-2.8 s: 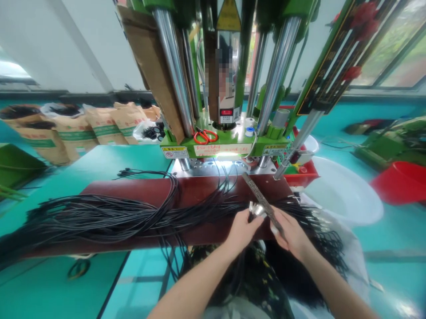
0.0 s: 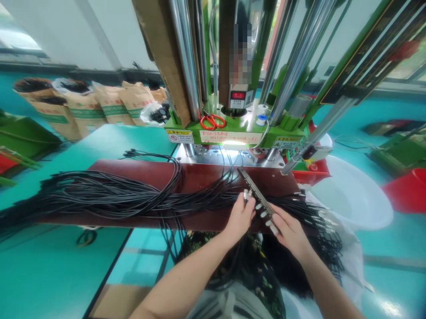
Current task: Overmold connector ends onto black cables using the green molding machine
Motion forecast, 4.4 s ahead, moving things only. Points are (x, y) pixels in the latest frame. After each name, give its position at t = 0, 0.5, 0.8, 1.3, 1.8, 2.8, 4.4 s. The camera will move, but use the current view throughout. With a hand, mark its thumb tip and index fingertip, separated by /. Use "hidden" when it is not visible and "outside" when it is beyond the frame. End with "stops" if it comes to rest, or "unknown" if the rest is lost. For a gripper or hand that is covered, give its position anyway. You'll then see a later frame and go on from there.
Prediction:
metal connector jig bar: (258, 195) (259, 194) (258, 196) (260, 197) (256, 198) (253, 204) (263, 174)
bunch of black cables with connector ends: (248, 211) (247, 211) (248, 212) (245, 213) (246, 217) (243, 220) (259, 194)
left hand: (255, 199)/(252, 205) (256, 198)/(248, 210) (256, 198)/(247, 210) (240, 191)/(242, 199) (249, 193)/(245, 203) (244, 196)/(233, 206) (229, 202)/(233, 203)
right hand: (272, 212)/(266, 205) (274, 212)/(268, 205) (272, 214)/(265, 206) (274, 212)/(268, 205) (272, 214)/(266, 207) (271, 218)/(262, 210) (279, 178)/(275, 176)

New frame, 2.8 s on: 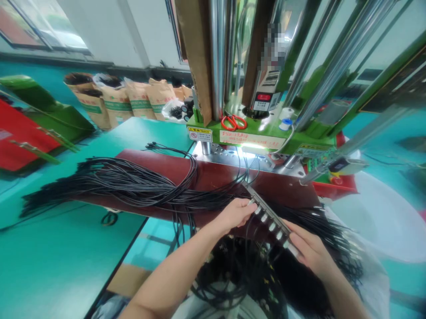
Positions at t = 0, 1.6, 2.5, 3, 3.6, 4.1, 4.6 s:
metal connector jig bar: (270, 214) (283, 183) (251, 176) stops
bunch of black cables with connector ends: (257, 229) (276, 202) (252, 193) stops
bunch of black cables with connector ends: (244, 170) (244, 170) (244, 170) (244, 170) (244, 170) (253, 163) (254, 161)
left hand: (260, 204)/(247, 212) (245, 208)/(248, 209) (230, 185)/(229, 189) (235, 184)/(235, 188) (238, 172)/(236, 175) (257, 157)/(259, 157) (258, 159)/(262, 157)
right hand: (288, 232)/(277, 220) (299, 189)/(294, 186) (269, 171)/(263, 170) (267, 170)/(261, 169) (270, 168)/(265, 163) (264, 170)/(259, 162) (262, 171)/(257, 163)

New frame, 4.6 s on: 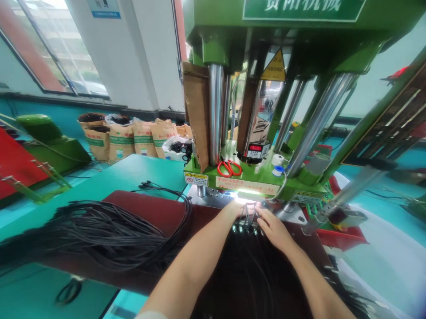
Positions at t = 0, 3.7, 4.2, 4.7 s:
bunch of black cables with connector ends: (250, 214) (243, 196) (237, 192) (241, 214)
left hand: (255, 201)/(258, 199) (257, 198)/(258, 196) (255, 187)/(258, 189) (262, 201)/(259, 205)

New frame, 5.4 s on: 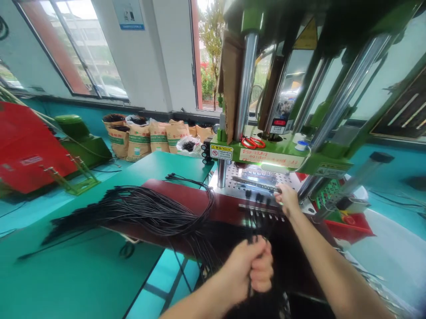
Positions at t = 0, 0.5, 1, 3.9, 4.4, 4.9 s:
metal connector jig bar: (261, 208) (261, 208) (261, 208) (259, 177) hidden hidden
metal connector jig bar: (255, 184) (266, 198) stops
bunch of black cables with connector ends: (264, 227) (264, 227) (264, 227) (259, 197) stops
bunch of black cables with connector ends: (256, 259) (159, 165) (176, 175) (189, 177) stops
left hand: (265, 240)/(266, 251) (159, 156)/(162, 158) (180, 169)/(180, 173) (250, 179)/(248, 173) (247, 179)/(248, 176) (259, 177)/(255, 176)
right hand: (277, 185)/(277, 187) (288, 203)/(287, 200) (292, 211)/(285, 206) (268, 179)/(268, 182) (272, 183)/(270, 182) unknown

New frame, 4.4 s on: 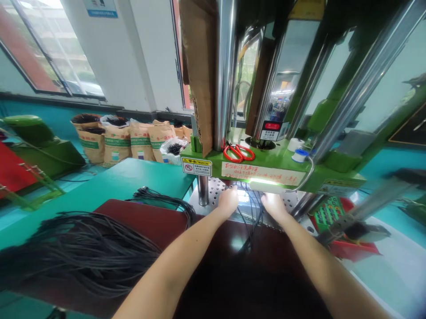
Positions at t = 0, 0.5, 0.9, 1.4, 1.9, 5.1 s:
bunch of black cables with connector ends: (252, 210) (252, 213) (251, 212) (253, 218) (252, 221) (259, 235)
left hand: (235, 193)/(237, 189) (250, 191)/(245, 188) (241, 194)/(242, 192) (251, 193)/(249, 191) (251, 194)/(250, 194) (164, 312)/(157, 297)

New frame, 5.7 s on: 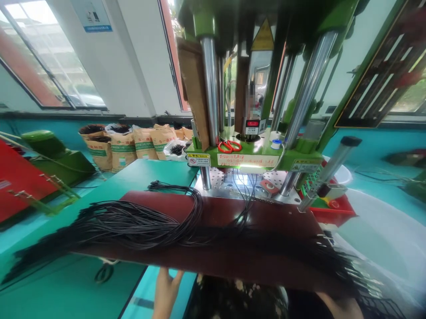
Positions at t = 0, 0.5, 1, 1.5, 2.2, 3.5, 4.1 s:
bunch of black cables with connector ends: hidden hidden hidden hidden (305, 250) (305, 267) (304, 250)
left hand: (183, 263)/(174, 258) (182, 265)/(174, 259) (182, 264)/(172, 257) (179, 270)/(170, 266) (288, 251)/(284, 241) (288, 277)/(287, 280) (280, 238)/(286, 236)
right hand: (317, 283)/(317, 273) (317, 283)/(318, 272) (317, 283)/(320, 281) (315, 285)/(315, 275) (324, 291)/(323, 279) (340, 256)/(328, 248) (345, 258)/(341, 257)

